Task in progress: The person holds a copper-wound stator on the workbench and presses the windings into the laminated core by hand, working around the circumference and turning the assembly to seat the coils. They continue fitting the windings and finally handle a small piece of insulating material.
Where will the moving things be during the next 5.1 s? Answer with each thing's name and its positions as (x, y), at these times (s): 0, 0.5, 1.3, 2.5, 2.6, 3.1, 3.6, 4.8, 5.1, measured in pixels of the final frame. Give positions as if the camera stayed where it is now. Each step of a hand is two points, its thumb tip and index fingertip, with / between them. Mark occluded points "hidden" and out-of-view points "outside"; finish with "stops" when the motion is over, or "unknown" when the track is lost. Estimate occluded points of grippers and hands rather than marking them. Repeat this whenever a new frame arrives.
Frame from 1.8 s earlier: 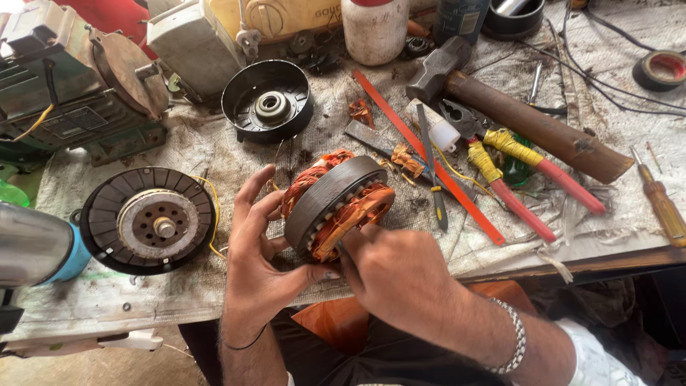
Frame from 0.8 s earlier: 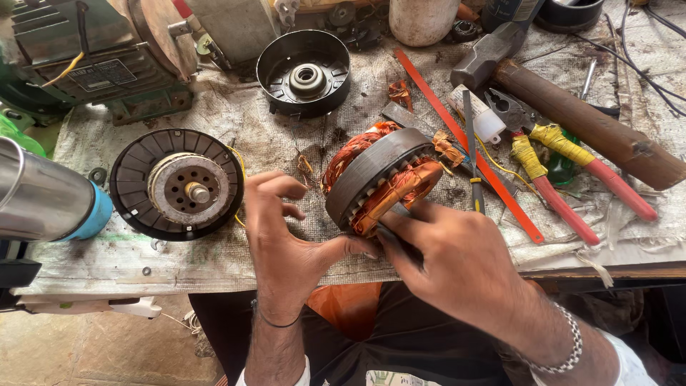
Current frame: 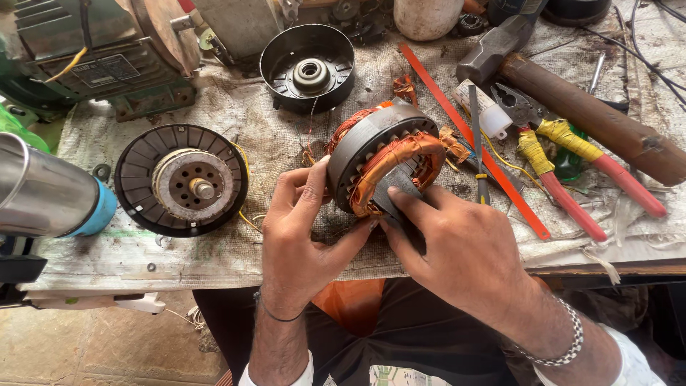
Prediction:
copper-wound stator: (385, 162) (400, 169) (389, 178) (398, 169) (397, 171) (405, 165) (390, 167) (400, 166) (406, 163)
dark gray piece of sandpaper: (397, 193) (398, 221) (396, 220) (404, 211) (403, 212) (398, 214) (393, 211) (398, 209) (399, 208)
left hand: (367, 220)/(330, 155) (371, 231)/(347, 162) (372, 226)/(335, 170) (377, 224)/(339, 184) (370, 230)/(344, 178) (373, 232)/(371, 160) (359, 233)/(341, 164) (370, 227)/(345, 170) (381, 225)/(363, 163)
right hand: (393, 229)/(393, 192) (408, 227)/(416, 219) (406, 240)/(398, 236) (412, 217)/(411, 210) (403, 227)/(396, 216) (411, 215)/(404, 217) (407, 215)/(394, 220) (412, 222)/(400, 213) (405, 219)/(409, 203)

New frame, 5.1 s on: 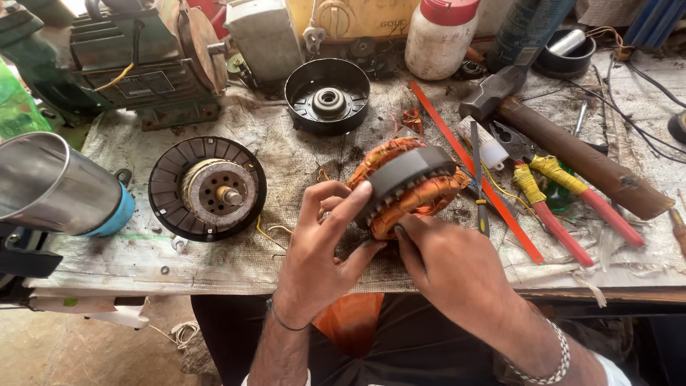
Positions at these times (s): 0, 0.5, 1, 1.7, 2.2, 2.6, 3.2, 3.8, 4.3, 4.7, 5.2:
copper-wound stator: (409, 188) (413, 187) (404, 190) (408, 188) (408, 188) (402, 192) (396, 191) (408, 192) (396, 192) stops
dark gray piece of sandpaper: (400, 231) (407, 233) (401, 239) (409, 238) (414, 242) (406, 239) (401, 234) (418, 230) (401, 240) (410, 230) (408, 226)
left hand: (383, 246)/(371, 185) (385, 244)/(382, 187) (373, 241)/(365, 198) (378, 245)/(374, 191) (375, 248)/(385, 190) (369, 242)/(349, 200) (365, 245)/(349, 185) (376, 248)/(358, 193) (370, 244)/(343, 197) (372, 241)/(344, 194) (367, 242)/(352, 182)
right hand: (406, 241)/(409, 226) (410, 238)/(425, 240) (405, 246)/(418, 243) (414, 256)/(415, 228) (406, 244)/(395, 230) (407, 233)/(381, 228) (395, 241)/(403, 237) (407, 251)/(423, 247) (385, 253)/(384, 240) (401, 257)/(404, 227) (396, 256)/(410, 240)

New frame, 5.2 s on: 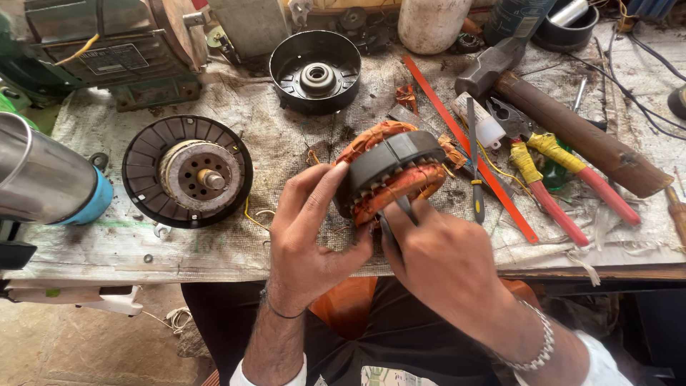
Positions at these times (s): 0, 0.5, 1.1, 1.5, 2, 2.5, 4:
left hand: (360, 225)/(343, 164) (359, 230)/(341, 167) (357, 230)/(339, 168) (361, 236)/(343, 176) (359, 234)/(343, 175) (359, 234)/(343, 173) (353, 236)/(334, 177)
right hand: (389, 239)/(403, 222) (394, 248)/(383, 211) (389, 237)/(390, 222) (392, 243)/(390, 224) (396, 245)/(415, 244) (402, 234)/(401, 236) (390, 250)/(384, 224)

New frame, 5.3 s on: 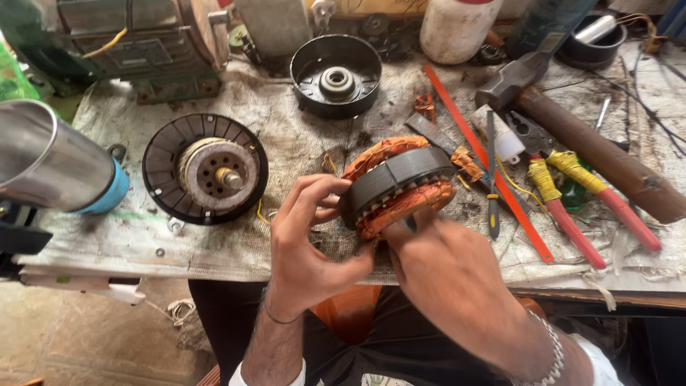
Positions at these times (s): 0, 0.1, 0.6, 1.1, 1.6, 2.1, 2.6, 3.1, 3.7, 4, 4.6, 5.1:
dark gray piece of sandpaper: (411, 222) (410, 223) (406, 224) (403, 229) (403, 226) (399, 223) (402, 226) (402, 226) (398, 227) (400, 229) (405, 227) (407, 226)
left hand: (363, 239)/(348, 182) (364, 238)/(348, 182) (359, 239)/(344, 183) (359, 241)/(344, 183) (356, 242)/(339, 186) (351, 239)/(334, 180) (357, 241)/(340, 186) (359, 241)/(342, 187) (356, 244)/(337, 190) (354, 243)/(338, 189) stops
right hand: (402, 251)/(397, 237) (402, 247)/(398, 231) (412, 259)/(401, 241) (404, 256)/(389, 230) (392, 267)/(388, 242) (381, 253)/(371, 222) (381, 250)/(383, 231) (397, 266)/(387, 240) (393, 261)/(392, 249) (394, 260)/(386, 242) (393, 257)/(392, 232) (395, 265)/(391, 240)

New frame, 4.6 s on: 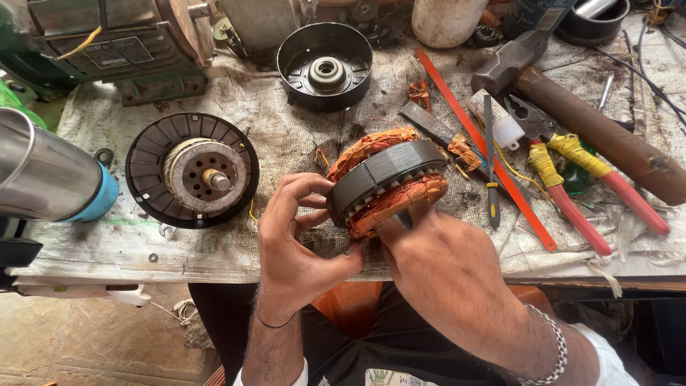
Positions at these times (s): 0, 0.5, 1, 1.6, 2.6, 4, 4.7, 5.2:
copper-wound stator: (387, 182) (390, 180) (392, 182) (392, 179) (388, 181) (404, 173) (413, 173) (410, 177)
dark gray piece of sandpaper: (404, 219) (407, 218) (409, 220) (405, 215) (401, 219) (420, 206) (434, 209) (430, 216)
left hand: (357, 239)/(336, 186) (360, 239)/(339, 184) (361, 238)/(342, 185) (359, 237)/(339, 181) (356, 238)/(336, 183) (379, 231)/(355, 168) (385, 235)/(371, 166) (382, 236)/(363, 175)
right hand: (393, 250)/(392, 225) (396, 257)/(391, 232) (400, 253)/(389, 227) (405, 243)/(399, 236) (380, 251)/(375, 227) (396, 233)/(409, 228) (413, 238)/(420, 231) (409, 239)/(413, 230)

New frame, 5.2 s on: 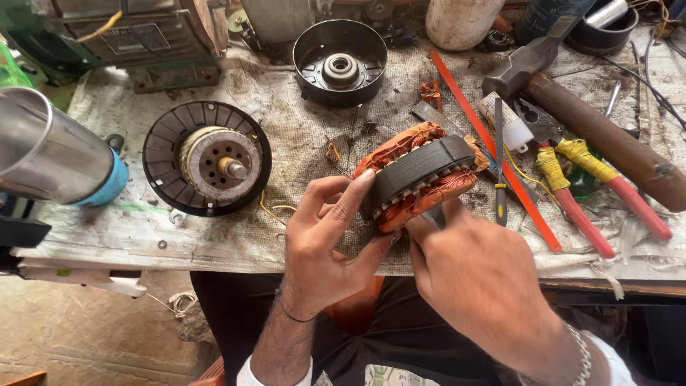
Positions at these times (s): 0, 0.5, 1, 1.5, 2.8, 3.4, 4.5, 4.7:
left hand: (387, 234)/(372, 172) (389, 234)/(375, 165) (386, 236)/(373, 162) (381, 236)/(367, 163) stops
right hand: (413, 238)/(416, 229) (413, 240)/(420, 234) (413, 236)/(428, 240) (405, 225)/(424, 231) (411, 245)/(414, 224) (402, 235)/(402, 220) (398, 237)/(408, 227) (401, 233)/(409, 227)

